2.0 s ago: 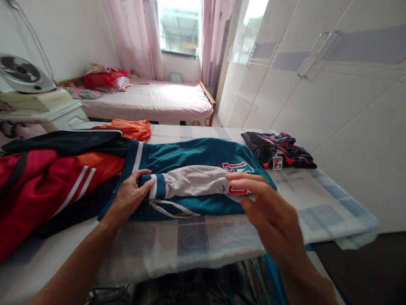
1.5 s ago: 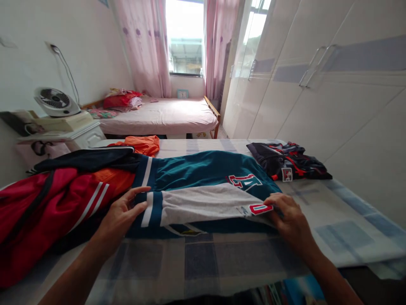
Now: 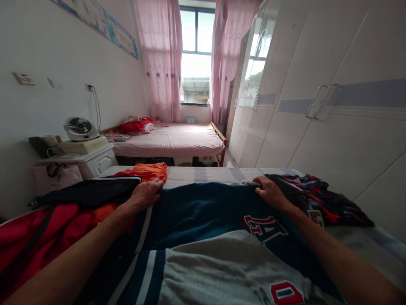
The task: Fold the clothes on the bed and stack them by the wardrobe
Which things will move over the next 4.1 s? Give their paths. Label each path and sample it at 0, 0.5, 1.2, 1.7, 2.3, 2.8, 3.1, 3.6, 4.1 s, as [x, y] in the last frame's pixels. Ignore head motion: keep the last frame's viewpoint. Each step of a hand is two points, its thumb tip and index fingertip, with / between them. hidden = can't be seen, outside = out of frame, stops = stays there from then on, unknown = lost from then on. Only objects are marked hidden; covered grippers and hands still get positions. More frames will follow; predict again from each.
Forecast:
teal and grey varsity jacket: [213, 237] [217, 256] [211, 241] [223, 260] [215, 256] [217, 254] [218, 258] [219, 260] [214, 260]
left hand: [160, 192]/[162, 191] [135, 236]/[147, 236] unknown
right hand: [259, 189]/[252, 183] [283, 223]/[275, 222] [238, 204]/[236, 201] [267, 187]/[264, 184] [272, 216]/[267, 206] [279, 216]/[273, 217] [272, 231]/[257, 210] [279, 229]/[267, 222] [278, 224]/[265, 219]

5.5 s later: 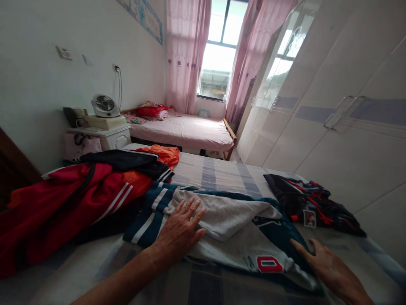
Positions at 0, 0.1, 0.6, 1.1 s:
teal and grey varsity jacket: [219, 230] [221, 232] [230, 225] [179, 213]
left hand: [202, 231]/[206, 211] [204, 234]/[208, 214] [231, 231]/[228, 212] [154, 207]/[155, 193]
right hand: [293, 239]/[303, 241] [295, 241]/[302, 244] [301, 224]/[293, 217] [168, 174]/[169, 169]

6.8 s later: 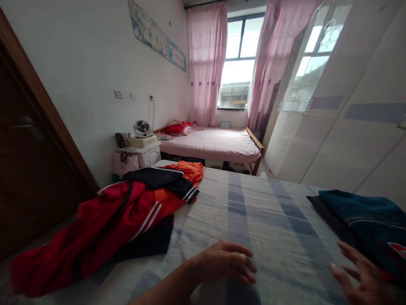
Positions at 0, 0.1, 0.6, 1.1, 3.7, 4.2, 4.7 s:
red, white and navy zip jacket: [117, 216] [117, 216] [124, 215] [120, 212] [158, 208] [192, 236] hidden
left hand: [251, 263]/[255, 259] [247, 258]/[249, 254] [148, 182]/[143, 178] [150, 173]/[159, 169] unknown
right hand: [338, 262]/[341, 244] [317, 265]/[316, 249] [312, 264]/[304, 254] [312, 266]/[303, 253] [217, 213]/[241, 187] outside unknown

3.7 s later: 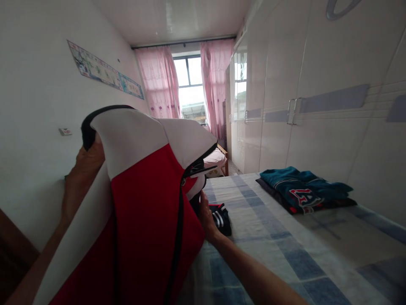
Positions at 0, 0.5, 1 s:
red, white and navy zip jacket: [140, 220] [168, 223] [215, 222]
right hand: [191, 212]/[204, 186] [303, 158]/[295, 149] [340, 111]/[332, 109]

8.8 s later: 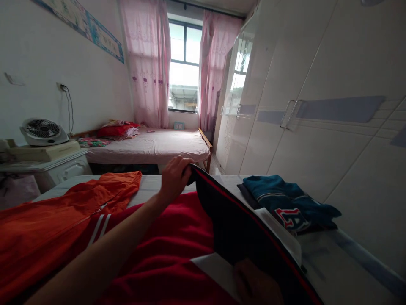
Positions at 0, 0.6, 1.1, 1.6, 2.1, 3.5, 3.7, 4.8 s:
red, white and navy zip jacket: [197, 246] [185, 281] [181, 282] [181, 282] [178, 263] [172, 297] [173, 290] [176, 283]
left hand: [188, 169]/[191, 166] [92, 298]/[118, 271] outside outside/[104, 295] [119, 218]/[125, 204] [91, 259]/[108, 241] [89, 274]/[107, 248] [86, 298]/[103, 255]

